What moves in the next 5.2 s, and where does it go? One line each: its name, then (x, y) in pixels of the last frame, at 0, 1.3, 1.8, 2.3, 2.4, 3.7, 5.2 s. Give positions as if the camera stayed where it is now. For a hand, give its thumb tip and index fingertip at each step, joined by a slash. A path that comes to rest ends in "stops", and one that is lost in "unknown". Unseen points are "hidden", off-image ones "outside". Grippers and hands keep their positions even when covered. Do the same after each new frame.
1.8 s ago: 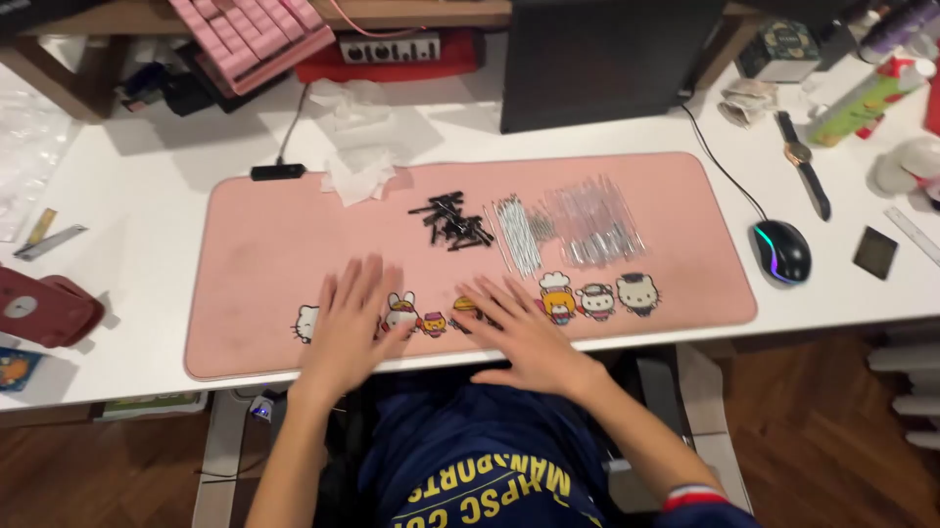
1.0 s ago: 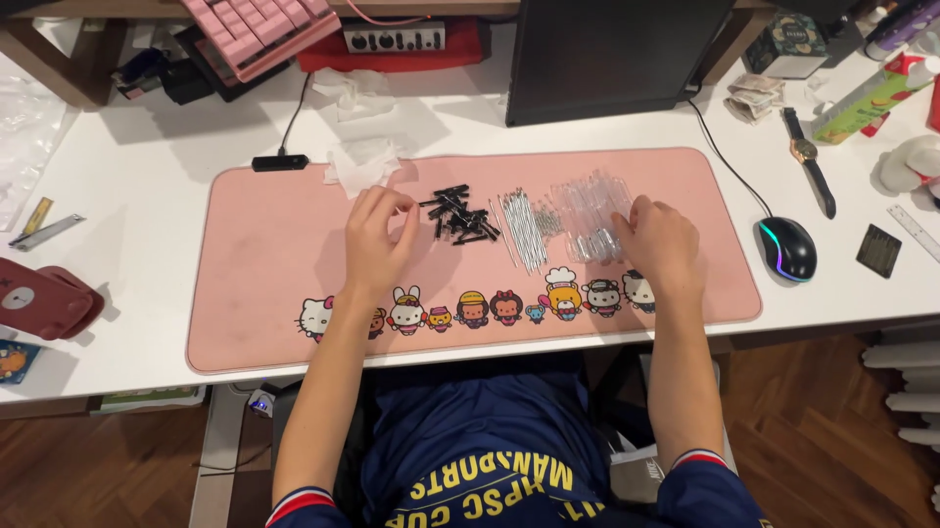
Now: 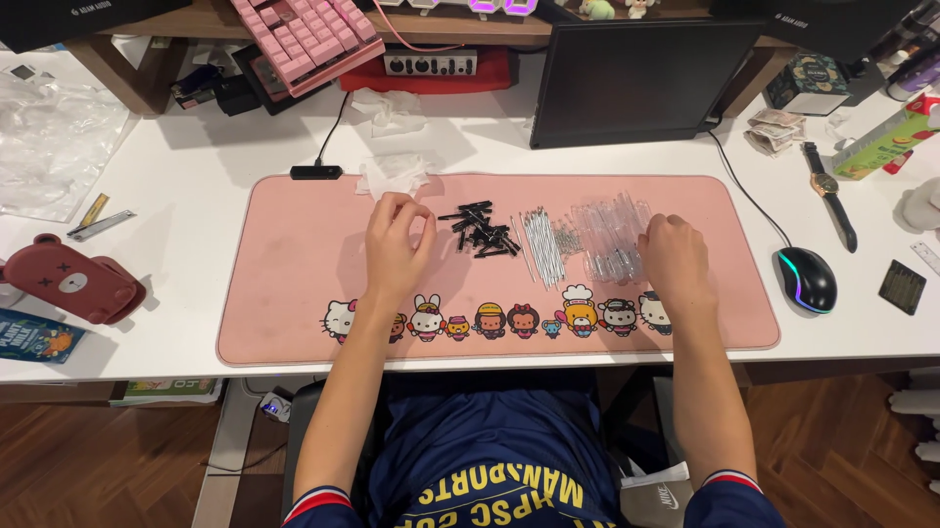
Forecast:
white tissue: (395, 173) (398, 175) (407, 160) (462, 160) (470, 180) (465, 175) (488, 170)
clear pen barrel: hidden (354, 177) (397, 160) (460, 155) (460, 159) (483, 175) (459, 200)
left hand: (427, 217)/(427, 220) (351, 174)/(363, 172) (392, 182)/(406, 179) (454, 181)/(454, 172) (453, 187)/(450, 183) (467, 202)/(448, 189) (467, 205)/(461, 189)
right hand: (650, 241)/(657, 242) (406, 163)/(411, 140) (407, 158)/(416, 148) (469, 174)/(473, 166) (468, 176)/(466, 176) (485, 175)/(475, 175) (504, 167)/(494, 168)

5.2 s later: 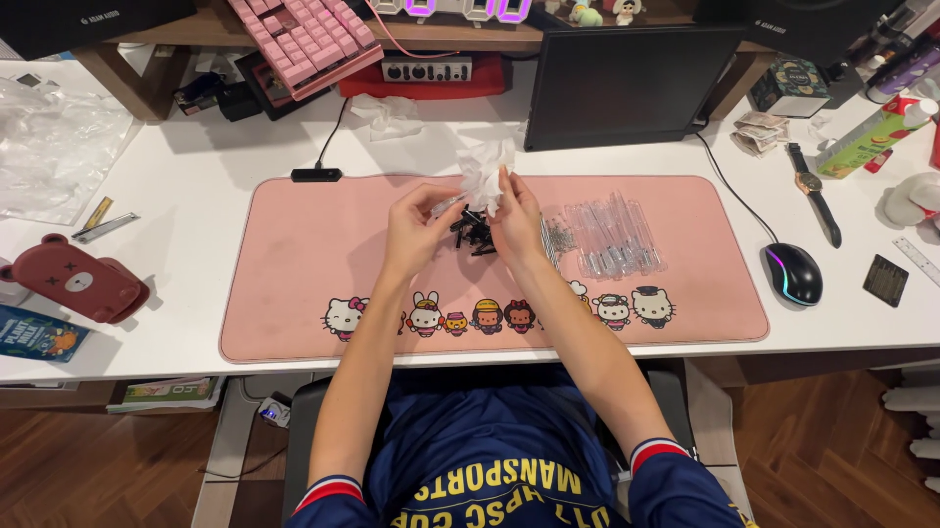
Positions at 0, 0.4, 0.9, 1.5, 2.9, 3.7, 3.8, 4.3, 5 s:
white tissue: (486, 170) (516, 156) (468, 183) (483, 185) (492, 175) (481, 175) (498, 163) (435, 182) (338, 212)
clear pen barrel: (458, 199) (447, 186) (446, 197) (468, 194) (478, 206) (472, 204) (474, 208) (381, 203) (364, 177)
left hand: (466, 204)/(460, 189) (417, 177)/(421, 172) (445, 194)/(431, 187) (469, 210)/(462, 205) (472, 206)/(481, 211) (467, 201)/(476, 209) (470, 208)/(477, 214) (377, 221)/(393, 235) (372, 197)/(388, 197)
right hand: (501, 168)/(491, 169) (534, 156)/(524, 153) (470, 182)/(464, 180) (488, 175)/(479, 175) (506, 166)/(496, 169) (495, 170)/(485, 172) (513, 157)/(504, 159) (387, 176)/(385, 161) (403, 218)/(394, 184)

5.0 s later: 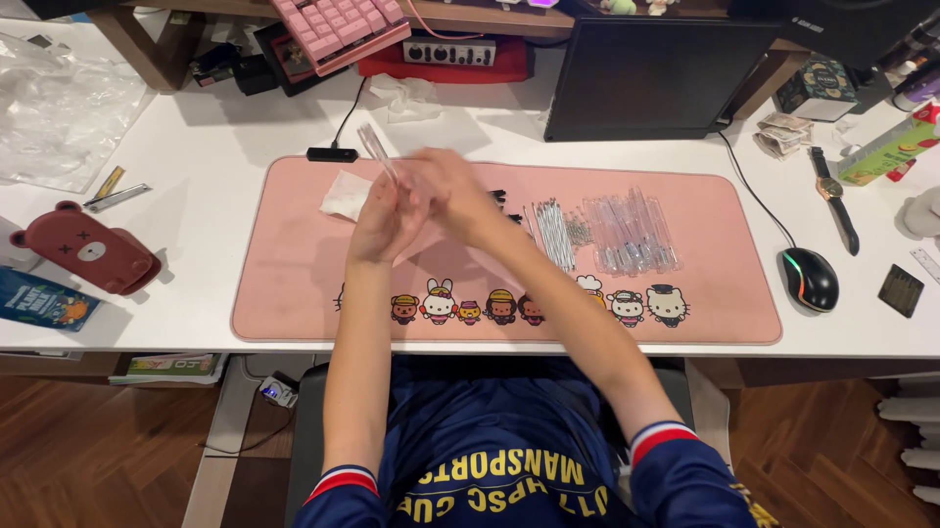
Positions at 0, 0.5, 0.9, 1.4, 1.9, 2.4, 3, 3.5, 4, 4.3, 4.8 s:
clear pen barrel: (383, 161) (423, 147) (424, 148) (424, 149) (425, 150) (428, 151) (431, 151) (495, 167) (478, 176) stops
small metal spring: hidden hidden hidden hidden hidden hidden hidden (592, 147) (546, 164) (535, 177) (534, 179)
left hand: (390, 183)/(407, 184) (420, 166)/(433, 167) (422, 167)/(434, 168) (423, 167)/(436, 167) (425, 167)/(437, 167) (426, 167)/(439, 169) (429, 168)/(441, 169) (490, 176)/(495, 171) (471, 180)/(467, 171) stops
right hand: (418, 206)/(411, 171) (580, 218)/(585, 216) (579, 224)/(583, 218) (582, 218)/(583, 215) (583, 223)/(587, 217) (587, 220)/(587, 215) (597, 206)/(593, 197) (608, 140)/(600, 134) (555, 173)/(553, 161) (544, 179)/(544, 172) (542, 181)/(541, 174)

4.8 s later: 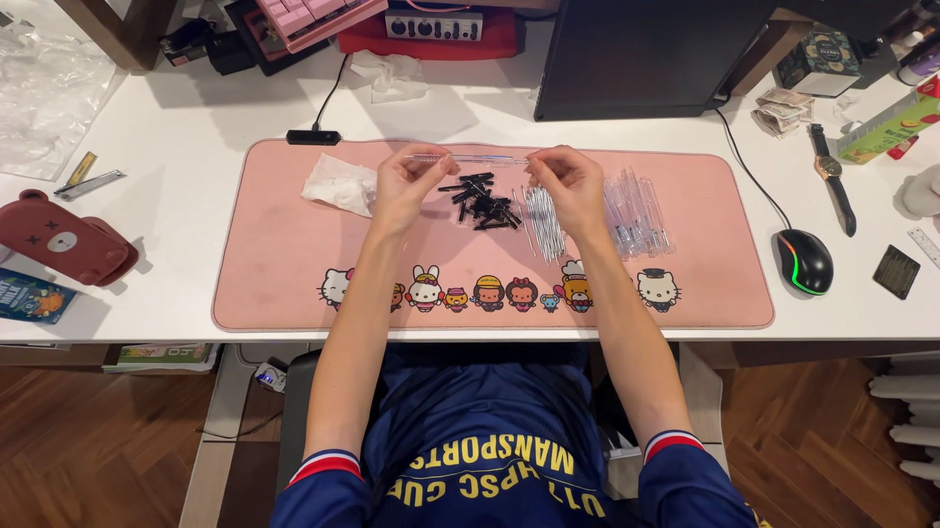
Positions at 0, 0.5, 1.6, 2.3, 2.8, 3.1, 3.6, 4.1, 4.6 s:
white tissue: (339, 185) (339, 185) (339, 185) (339, 185) (339, 185) (339, 185) (342, 181) (376, 180) (482, 185)
clear pen barrel: (464, 158) (471, 164) (500, 196) (461, 206) (424, 250) (422, 248) (414, 271) stops
white pen ink refill: hidden hidden hidden hidden hidden hidden (539, 190) (536, 172) (476, 164)
left hand: (451, 163)/(448, 152) (465, 169)/(459, 157) (499, 222)/(500, 210) (462, 231)/(460, 223) (425, 264)/(416, 269) (437, 258)/(414, 262) (352, 216)/(365, 190) (370, 193)/(374, 161) (478, 173)/(466, 161)
right hand: (530, 164)/(529, 157) (525, 165)/(522, 156) (521, 161)/(518, 139) (526, 199)/(536, 188) (529, 236)/(535, 233) (533, 233)/(538, 230) (536, 223)/(544, 219) (540, 197)/(535, 201) (504, 196)/(503, 180)

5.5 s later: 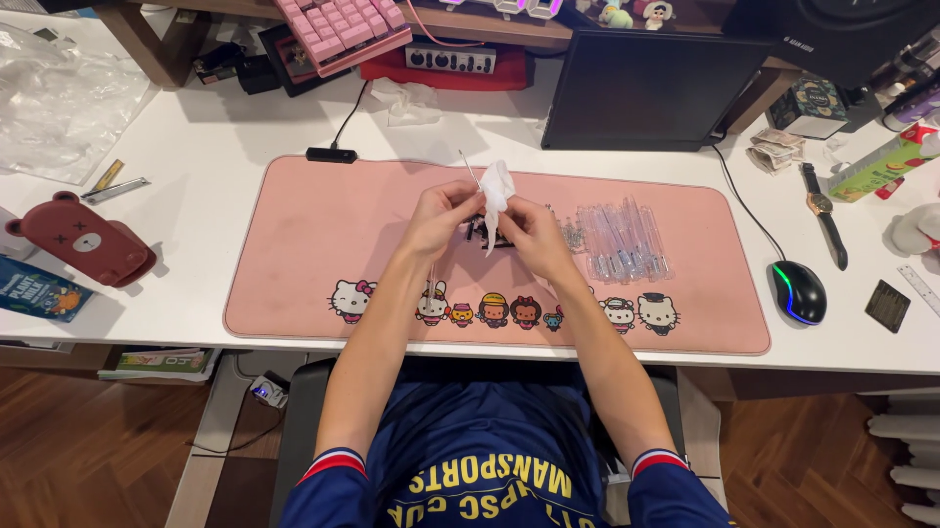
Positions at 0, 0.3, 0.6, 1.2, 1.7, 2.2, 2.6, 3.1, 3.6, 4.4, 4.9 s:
white tissue: (495, 195) (482, 182) (471, 172) (479, 178) (494, 206) (503, 249) (509, 252) (508, 256) (381, 182) (345, 204) (345, 204)
clear pen barrel: (432, 274) (432, 274) (432, 274) (432, 274) (432, 274) (432, 274) (432, 274) (432, 274) (432, 274) (435, 245) (500, 216)
white pen ink refill: (476, 182) (475, 188) (476, 196) (474, 188) (480, 185) (509, 207) (513, 210) (549, 191) (542, 176) (529, 190) (552, 178)
left hand: (491, 194)/(491, 185) (473, 182)/(472, 176) (457, 175)/(458, 169) (468, 176)/(468, 169) (492, 202)/(492, 195) (510, 242)/(515, 233) (509, 248)/(514, 238) (506, 252)/(513, 242) (374, 183)/(369, 168) (449, 241)/(424, 243) (472, 210)/(465, 214)
right hand: (496, 214)/(494, 224) (496, 217)/(492, 225) (496, 221)/(492, 229) (495, 216)/(490, 221) (526, 193)/(516, 193) (512, 202)/(509, 210) (514, 202)/(511, 206) (555, 178)/(546, 186) (551, 185)/(540, 177) (546, 184)/(531, 181) (560, 161)/(554, 152)

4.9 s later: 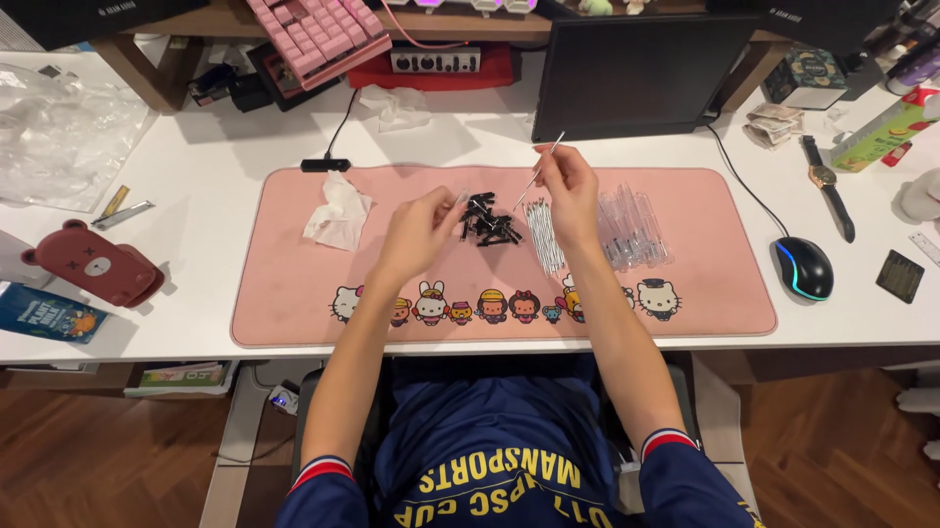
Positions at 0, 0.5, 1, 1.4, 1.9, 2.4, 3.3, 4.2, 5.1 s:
clear pen barrel: (452, 214) (459, 225) (453, 231) (455, 239) (453, 236) (454, 240) (446, 227) (455, 239) (407, 252)
white pen ink refill: (538, 172) (525, 167) (519, 174) (503, 187) (519, 176) (498, 195) (457, 225) (464, 237) (415, 251)
left hand: (461, 209)/(455, 214) (470, 212)/(480, 203) (472, 219)/(481, 211) (478, 222)/(487, 213) (475, 220)/(484, 212) (476, 221)/(485, 214) (469, 208)/(477, 200) (475, 220)/(479, 209) (418, 243)/(408, 237)
right hand: (544, 155)/(537, 146) (542, 153)/(544, 148) (538, 159)/(540, 155) (513, 171)/(522, 153) (537, 160)/(551, 141) (515, 171)/(522, 154) (487, 189)/(475, 182) (479, 206)/(473, 191) (516, 240)/(521, 233)

